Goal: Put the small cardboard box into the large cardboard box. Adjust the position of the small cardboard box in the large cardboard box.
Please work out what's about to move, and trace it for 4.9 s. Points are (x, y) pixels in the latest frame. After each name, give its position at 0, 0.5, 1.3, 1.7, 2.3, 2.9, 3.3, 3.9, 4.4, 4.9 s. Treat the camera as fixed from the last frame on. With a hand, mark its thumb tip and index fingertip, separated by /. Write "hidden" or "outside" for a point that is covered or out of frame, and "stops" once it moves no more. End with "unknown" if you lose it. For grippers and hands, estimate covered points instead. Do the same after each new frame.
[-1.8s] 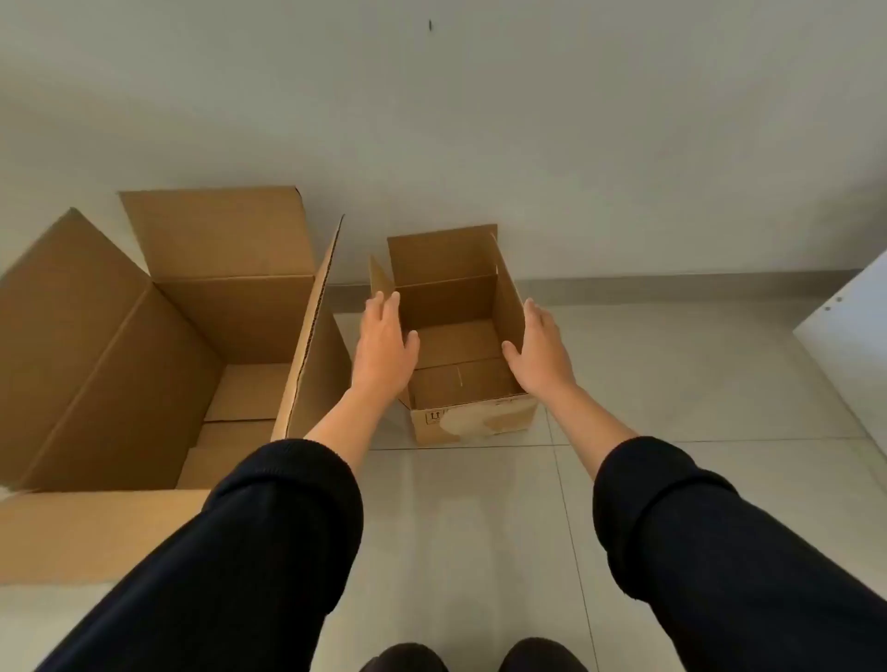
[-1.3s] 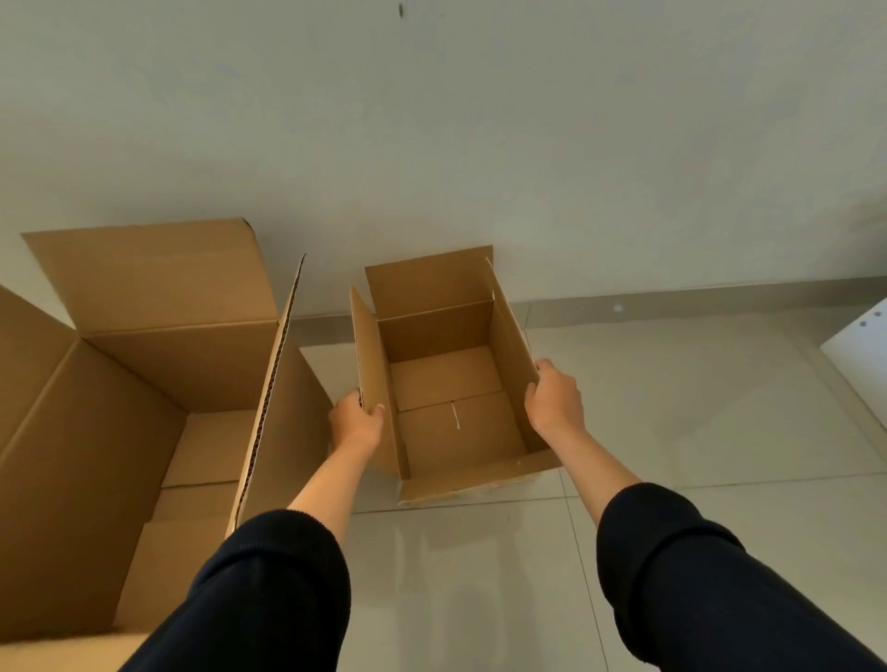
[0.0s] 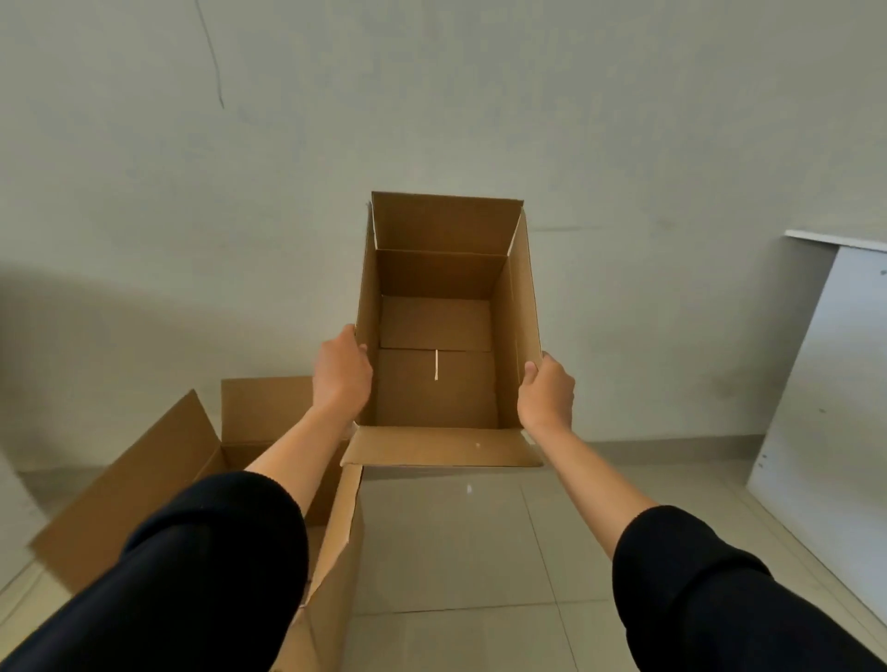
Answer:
small cardboard box: (443, 333) (315, 255) (225, 431) (224, 469) (231, 523) (230, 531) (230, 531) (312, 530) (454, 522) (486, 520)
large cardboard box: (222, 513) (222, 513) (222, 513) (222, 513) (222, 513) (222, 513) (222, 513) (327, 531) (466, 523) (491, 523)
left hand: (360, 342)/(350, 327) (215, 272)/(210, 261) (136, 419)/(135, 407) (143, 484)/(147, 471) (155, 507)/(170, 477) (113, 524)/(132, 480) (99, 523)/(97, 463) (198, 517)/(209, 514) (356, 503)/(363, 505) (397, 485)/(402, 486)
right hand: (535, 359)/(542, 352) (428, 278)/(439, 272) (304, 441)/(315, 431) (268, 473)/(283, 460) (275, 516)/(285, 477) (334, 485)/(337, 439) (358, 487)/(372, 468) (428, 481)/(428, 473) (563, 469)/(561, 462) (593, 485)/(595, 463)

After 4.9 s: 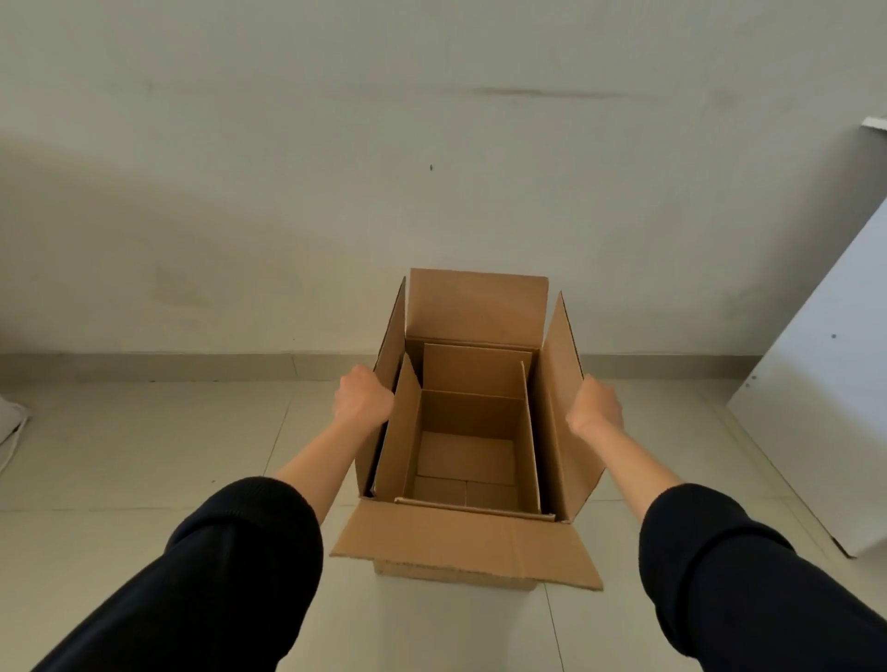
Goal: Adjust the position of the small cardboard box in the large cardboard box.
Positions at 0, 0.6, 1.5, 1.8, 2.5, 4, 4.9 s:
small cardboard box: (466, 435) (526, 406) (681, 416) (714, 415) (781, 401) (816, 370) (792, 345)
large cardboard box: (471, 435) (532, 392) (754, 406) (793, 405) (849, 392) (848, 374) (814, 361)
left hand: (370, 396)/(376, 396) (439, 362)/(435, 369) (594, 377)/(583, 387) (634, 373)/(621, 382) (691, 356)/(677, 365) (738, 362)/(737, 363) (754, 345)/(747, 348)
right hand: (585, 405)/(590, 382) (657, 386)/(654, 357) (797, 391)/(784, 363) (833, 394)/(816, 366) outside (875, 435)/(857, 431) (838, 389)/(825, 377)

